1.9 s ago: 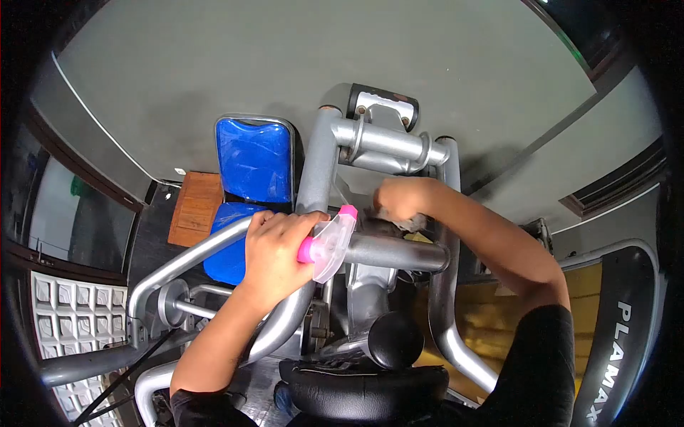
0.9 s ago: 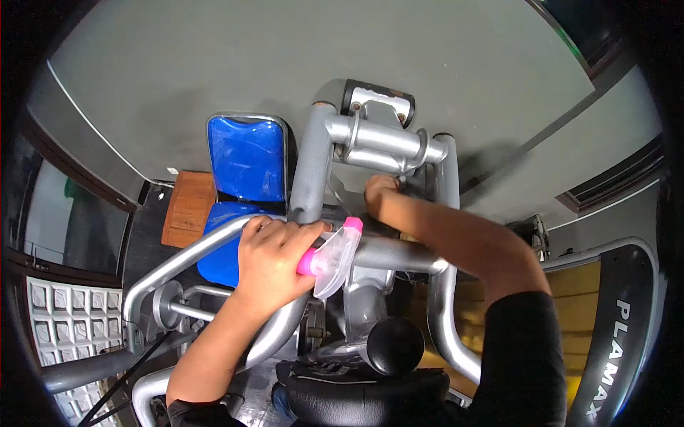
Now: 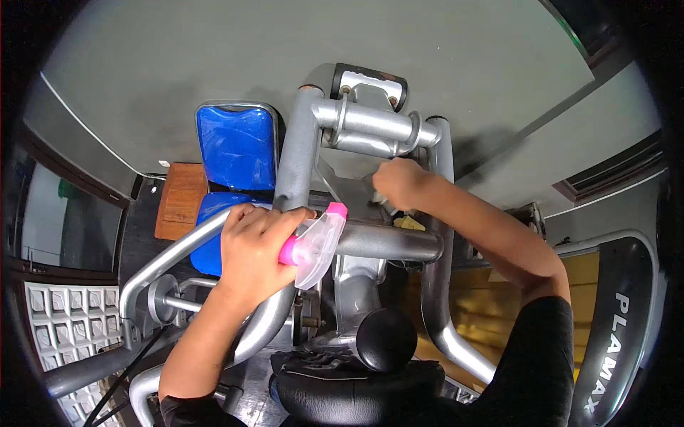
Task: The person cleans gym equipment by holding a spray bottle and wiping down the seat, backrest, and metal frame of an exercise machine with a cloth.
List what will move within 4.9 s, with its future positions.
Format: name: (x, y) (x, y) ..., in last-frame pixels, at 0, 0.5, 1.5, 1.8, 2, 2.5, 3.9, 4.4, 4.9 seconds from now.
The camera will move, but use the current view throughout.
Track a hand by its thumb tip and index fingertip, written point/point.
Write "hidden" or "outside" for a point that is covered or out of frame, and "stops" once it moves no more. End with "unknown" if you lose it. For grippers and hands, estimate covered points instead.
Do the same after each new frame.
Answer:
clear spray bottle with pink nozzle: (308, 250) (300, 250) (294, 251) (286, 242) (261, 243) (250, 296) (241, 255) (254, 261) (262, 266)
grey cleaning cloth: (376, 192) (397, 225) (368, 209) (413, 156) (417, 140) (412, 145) (314, 245) (318, 246) (341, 244)
left hand: (307, 249)/(305, 217) (303, 248)/(309, 216) (297, 245)/(295, 219) (301, 244)/(300, 215) (301, 260)/(288, 236) (268, 319)/(253, 283) (261, 258)/(252, 236) (263, 263)/(252, 239) (273, 267)/(264, 243)
right hand: (395, 192)/(394, 188) (378, 205)/(378, 204) (379, 209)/(365, 203) (423, 142)/(405, 130) (437, 130)/(418, 111) (427, 136)/(407, 121) (343, 259)/(318, 258) (347, 259)/(327, 254) (363, 252)/(341, 248)

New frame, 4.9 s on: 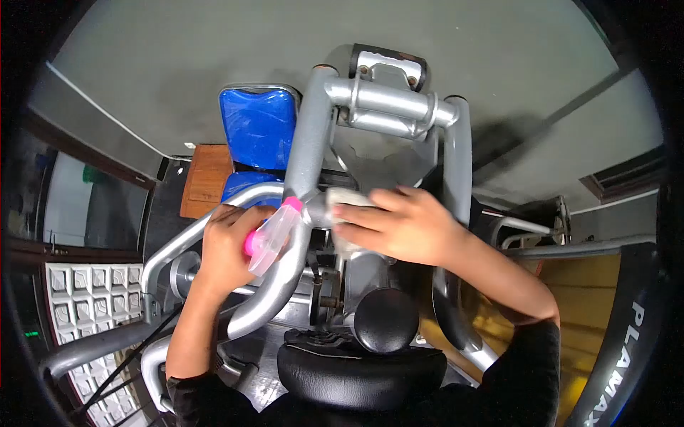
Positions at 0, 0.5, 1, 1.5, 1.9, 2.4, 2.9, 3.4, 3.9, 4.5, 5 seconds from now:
clear spray bottle with pink nozzle: (269, 239) (264, 245) (312, 286) (331, 296) (267, 268) (272, 250) (277, 251) (274, 257) (285, 261) (292, 266) (292, 270)
grey cleaning cloth: (348, 221) (498, 239) (498, 218) (502, 223) (409, 231) (383, 201) (491, 215) (459, 235) (426, 203) (457, 222) (431, 276)
left hand: (280, 241)/(272, 218) (279, 247)/(271, 223) (316, 293)/(319, 263) (330, 297)/(348, 272) (290, 262)/(288, 240) (292, 236)/(287, 217) (294, 241)/(290, 219) (287, 250)/(288, 224) (296, 256)/(297, 230) (298, 257)/(301, 235) (300, 259)/(303, 236)
right hand: (371, 230)/(348, 225) (510, 260)/(499, 242) (514, 240)/(503, 220) (516, 245)/(504, 224) (432, 260)/(422, 251) (402, 239)/(388, 230) (505, 244)/(492, 228) (477, 251)/(465, 230) (439, 218)/(433, 202) (470, 254)/(452, 236) (451, 296)/(429, 293)

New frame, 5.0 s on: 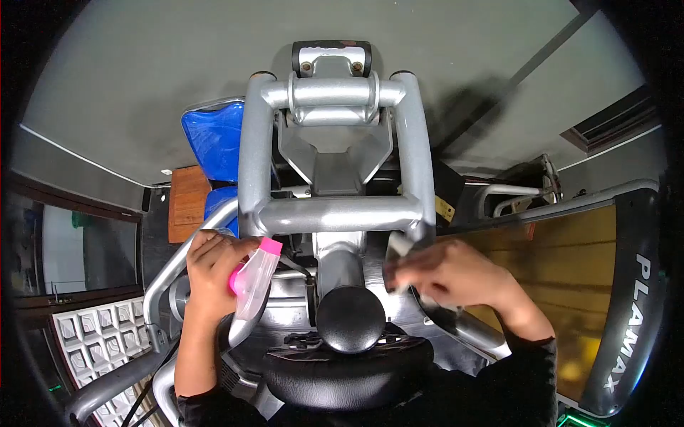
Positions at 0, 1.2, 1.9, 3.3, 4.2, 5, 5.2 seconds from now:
clear spray bottle with pink nozzle: (251, 281) (264, 330) (264, 316) (229, 325) (228, 329) (384, 180) (396, 160)
grey cleaning cloth: (400, 264) (396, 249) (324, 259) (320, 308) (342, 319) (537, 183) (529, 182)
left hand: (258, 269)/(254, 247) (254, 331)/(265, 309) (254, 322)/(254, 296) (246, 346)/(249, 313) (254, 346)/(249, 311) (403, 199)/(369, 175) (413, 180)/(381, 164)
right hand: (426, 281)/(399, 283) (409, 262)/(402, 236) (355, 284)/(325, 266) (360, 324)/(317, 317) (381, 353)/(358, 354) (559, 179)/(551, 154) (557, 176)/(543, 150)

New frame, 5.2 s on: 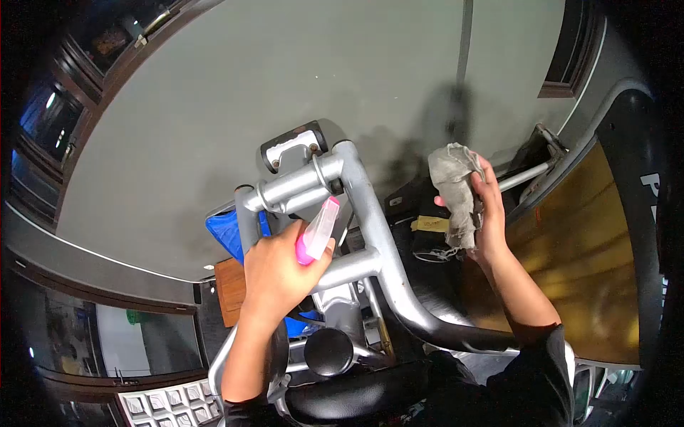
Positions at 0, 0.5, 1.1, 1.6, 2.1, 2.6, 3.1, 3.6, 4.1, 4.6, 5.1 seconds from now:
clear spray bottle with pink nozzle: (314, 236) (308, 255) (280, 283) (281, 296) (287, 297) (283, 297) (285, 303) (282, 304) (284, 305) (292, 305) (293, 307)
grey cleaning cloth: (455, 192) (425, 192) (359, 148) (343, 145) (337, 152) (340, 168) (353, 174) (349, 200) (342, 161) (347, 176) (388, 152)
left hand: (329, 246)/(308, 241) (324, 262)/(303, 254) (298, 272)/(280, 254) (295, 279)/(276, 264) (299, 286)/(277, 269) (296, 283)/(272, 267) (301, 286)/(279, 270) (297, 287)/(275, 271) (300, 290)/(280, 274) (306, 293)/(286, 280) (308, 291)/(288, 278)
right hand: (479, 171)/(462, 151) (440, 167)/(427, 156) (363, 146)/(353, 135) (355, 160)/(336, 145) (354, 162)/(333, 148) (362, 170)/(338, 159) (375, 185)/(349, 175) (362, 207)/(350, 202) (357, 177)/(339, 170) (365, 181)/(344, 175) (390, 142)/(385, 129)

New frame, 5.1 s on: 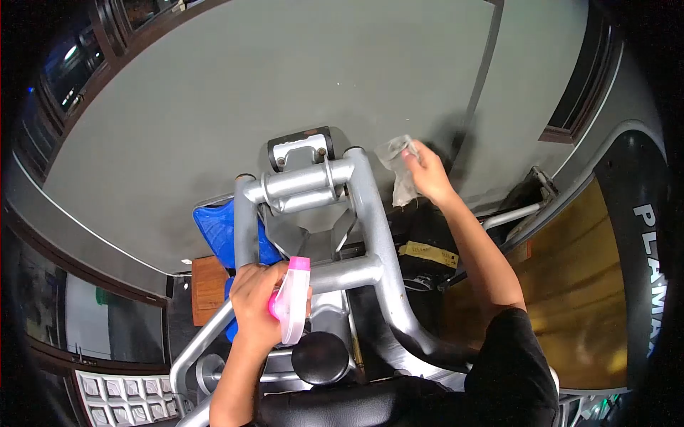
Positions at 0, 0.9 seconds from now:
grey cleaning cloth: (399, 165) (339, 161)
right hand: (403, 155)/(399, 143) (342, 181)/(337, 147)

